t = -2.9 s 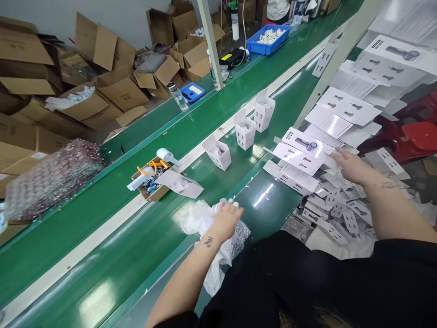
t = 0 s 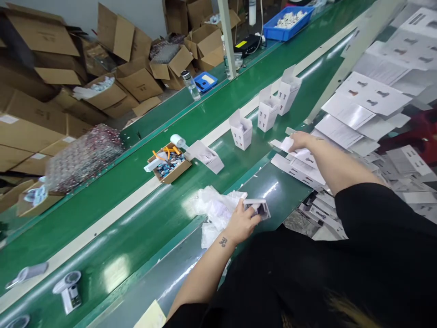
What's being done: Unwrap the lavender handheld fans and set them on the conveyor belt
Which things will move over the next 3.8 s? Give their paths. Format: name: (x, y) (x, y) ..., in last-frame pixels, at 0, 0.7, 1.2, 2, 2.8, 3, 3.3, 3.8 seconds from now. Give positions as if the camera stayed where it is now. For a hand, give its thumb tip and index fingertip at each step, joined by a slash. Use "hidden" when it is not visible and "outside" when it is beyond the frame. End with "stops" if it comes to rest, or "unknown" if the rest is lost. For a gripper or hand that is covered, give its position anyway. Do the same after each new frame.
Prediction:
white fan box: (256, 210) (187, 181) (182, 183) (173, 187) stops
white fan box: (295, 149) (256, 184) (259, 196) (255, 195) (256, 205) (238, 204) (156, 233) (142, 208)
bubble-wrapped lavender fan: (221, 211) (221, 211) (221, 211) (212, 212) (256, 206) hidden hidden hidden
pile of bubble wrap bags: (215, 216) (215, 216) (215, 216) (215, 216) (215, 216) (215, 216) (208, 227) (210, 231)
left hand: (254, 218)/(258, 219) (169, 190)/(164, 178) unknown
right hand: (287, 152)/(289, 143) (252, 196)/(260, 177) (264, 207)/(259, 194) (260, 208)/(257, 192) (259, 220)/(254, 198) (260, 196)/(253, 185) (217, 204)/(220, 186) (219, 217)/(217, 206)

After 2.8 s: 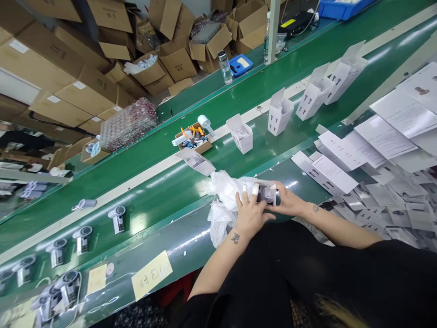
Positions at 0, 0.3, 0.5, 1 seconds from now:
white fan box: (268, 194) (250, 189) (178, 194) (169, 173)
left hand: (269, 209)/(265, 203) (248, 204)/(248, 206) (183, 205)/(183, 205) (175, 181)/(171, 177)
right hand: (268, 208)/(268, 186) (274, 185)/(269, 174) (231, 186)/(236, 171) (230, 198)/(230, 188)

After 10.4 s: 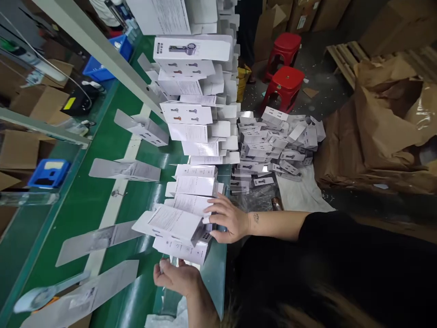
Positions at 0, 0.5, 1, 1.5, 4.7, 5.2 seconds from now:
large bunch of white fan boxes: hidden (258, 152) (266, 145) (260, 145) (321, 177) (175, 211)
right hand: (212, 235)/(209, 225) (280, 175)/(281, 173) (271, 161)/(265, 164) (266, 155)/(260, 161) unknown

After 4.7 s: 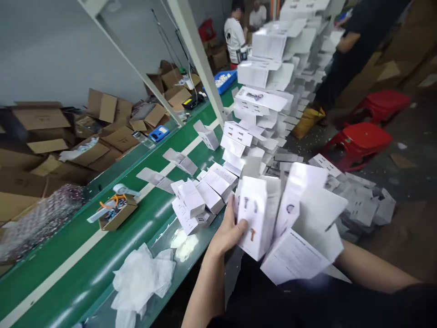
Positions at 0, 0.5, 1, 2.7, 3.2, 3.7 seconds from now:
large bunch of white fan boxes: (283, 219) (200, 180) (196, 174) hidden hidden hidden
white fan box: hidden hidden hidden hidden (306, 246) (293, 204)

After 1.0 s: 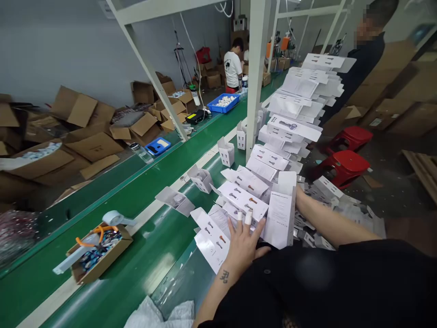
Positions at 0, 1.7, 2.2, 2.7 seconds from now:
white fan box: hidden hidden (317, 269) (305, 225)

